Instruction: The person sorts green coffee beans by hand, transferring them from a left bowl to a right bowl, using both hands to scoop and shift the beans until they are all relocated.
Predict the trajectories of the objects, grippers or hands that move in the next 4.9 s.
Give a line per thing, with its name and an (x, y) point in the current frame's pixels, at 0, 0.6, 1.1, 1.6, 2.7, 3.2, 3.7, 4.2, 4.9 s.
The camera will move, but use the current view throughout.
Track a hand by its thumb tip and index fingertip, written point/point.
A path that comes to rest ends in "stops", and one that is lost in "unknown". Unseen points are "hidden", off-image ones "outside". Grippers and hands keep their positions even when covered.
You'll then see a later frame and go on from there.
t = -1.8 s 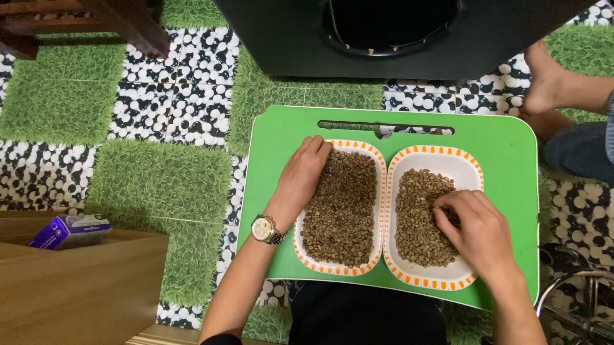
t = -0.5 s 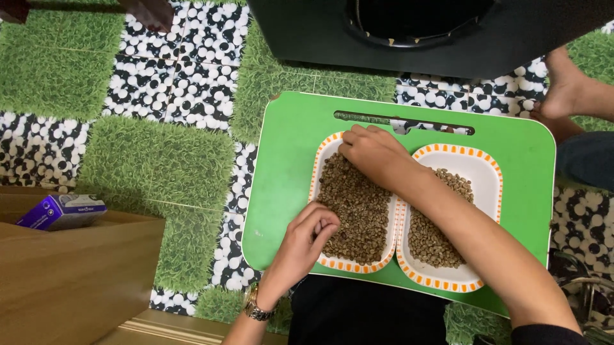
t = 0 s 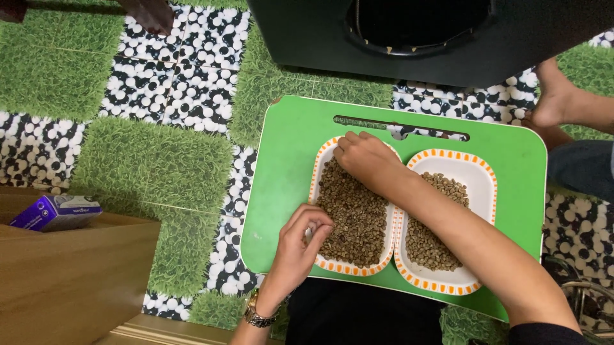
green coffee bean: (337, 158) (352, 169) (414, 188) (470, 196) hidden hidden hidden hidden hidden
green coffee bean: (332, 225) (333, 217) (365, 228) (450, 225) hidden hidden hidden hidden hidden
left hand: (330, 229)/(331, 225) (332, 219)/(331, 214) (363, 230)/(362, 227) (445, 225)/(451, 223) (338, 199)/(339, 186) (329, 197)/(335, 188) (326, 197)/(341, 187) (374, 202)/(375, 198) (447, 201)/(473, 204)
right hand: (355, 157)/(349, 154) (359, 175)/(359, 169) (420, 195)/(416, 188) (473, 203)/(475, 198) (384, 200)/(382, 192) (352, 187)/(355, 183) (360, 191)/(366, 189) (450, 205)/(455, 203) (492, 229)/(497, 227)

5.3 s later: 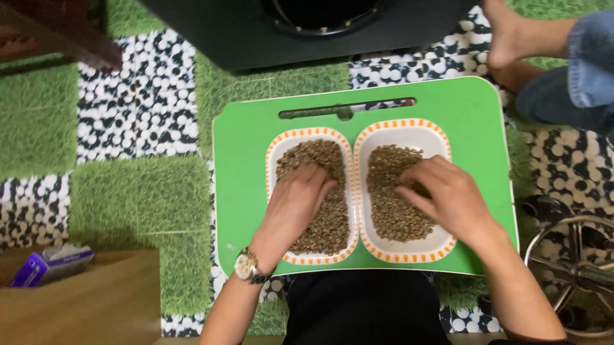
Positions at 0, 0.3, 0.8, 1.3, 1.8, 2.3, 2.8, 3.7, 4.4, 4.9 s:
left hand: (333, 183)/(324, 185) (301, 211)/(295, 201) (295, 208)/(294, 197) (295, 204)/(295, 197) (291, 204)/(296, 199) (295, 213)/(297, 211) (295, 217)/(292, 214) (310, 222)/(307, 221) (388, 220)/(392, 215) (378, 217)/(373, 221)
right hand: (400, 188)/(404, 180) (340, 199)/(344, 188) (330, 195)/(337, 184) (341, 189)/(331, 184) (336, 188)/(329, 186) (322, 185)/(317, 181) (331, 188)/(318, 179) (335, 196)/(336, 187) (409, 184)/(414, 179) (405, 184)/(412, 180)

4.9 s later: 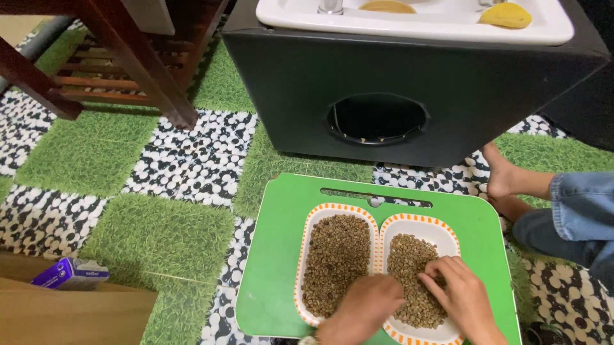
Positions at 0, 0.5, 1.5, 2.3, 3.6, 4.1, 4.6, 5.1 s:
left hand: (401, 300)/(395, 304) (329, 306)/(320, 300) (334, 281)/(334, 271) (338, 279)/(341, 274) (333, 281)/(335, 276) (332, 275)/(335, 272) (366, 296)/(370, 293) (372, 285)/(379, 282)
right hand: (424, 278)/(431, 275) (356, 306)/(358, 299) (353, 290)/(341, 279) (354, 296)/(343, 281) (344, 286)/(348, 279) (347, 281)/(348, 282) (420, 286)/(416, 275) (400, 282)/(398, 273)

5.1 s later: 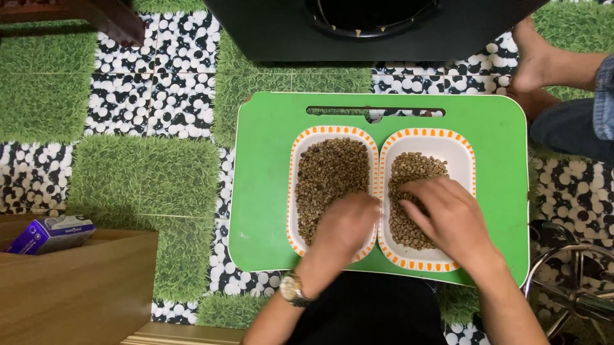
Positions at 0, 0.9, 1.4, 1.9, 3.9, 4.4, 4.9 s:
left hand: (374, 206)/(382, 202) (321, 190)/(339, 173) (325, 189)/(336, 177) (354, 190)/(368, 188) (344, 225)/(345, 222) unknown
right hand: (406, 199)/(405, 189) (350, 182)/(356, 181) (383, 191)/(387, 186) (424, 203)/(426, 198) unknown

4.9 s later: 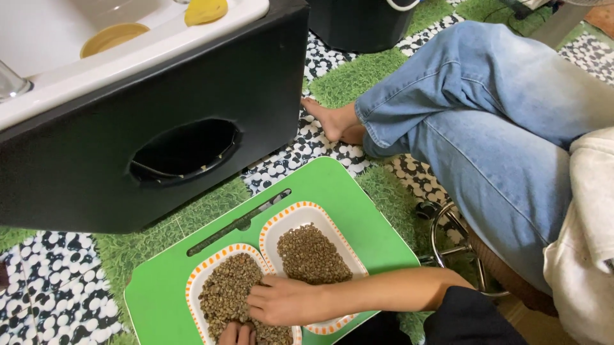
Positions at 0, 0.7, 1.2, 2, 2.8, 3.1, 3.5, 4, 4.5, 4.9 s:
left hand: (253, 330)/(252, 326) (248, 330)/(249, 328) (248, 333)/(250, 331) (261, 331)/(258, 329) (261, 337)/(256, 343) outside/(234, 344) (241, 342)/(237, 336) outside/(231, 330) outside/(230, 338) outside/(251, 338)
right hand: (267, 310)/(262, 307) (270, 311)/(263, 310) (264, 319)/(262, 310) (278, 301)/(282, 293) (272, 310)/(276, 305) (303, 265)/(299, 256) (261, 334)/(252, 312) (259, 327)/(251, 322) (270, 302)/(267, 295) (271, 317)/(275, 309)

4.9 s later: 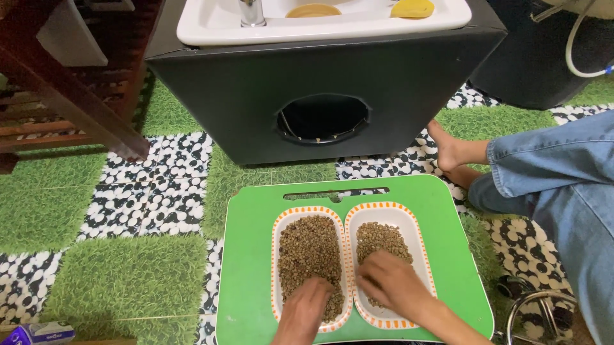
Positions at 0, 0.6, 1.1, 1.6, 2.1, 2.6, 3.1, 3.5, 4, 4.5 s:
left hand: (325, 299)/(332, 289) (346, 292)/(347, 288) (339, 285)/(338, 289) (312, 273)/(307, 266) (297, 258)/(294, 242) (295, 254)/(295, 244) (294, 255)/(296, 247) (294, 257)/(296, 253) (290, 265)/(291, 260) (296, 267)/(294, 261)
right hand: (359, 282)/(362, 278) (350, 291)/(350, 287) (392, 272)/(393, 271) (412, 255)/(413, 251) (418, 232)/(422, 224) (424, 231)/(423, 225) (423, 231)/(420, 227) (424, 230)/(420, 226) (425, 237)/(424, 230) (394, 264)/(392, 258)

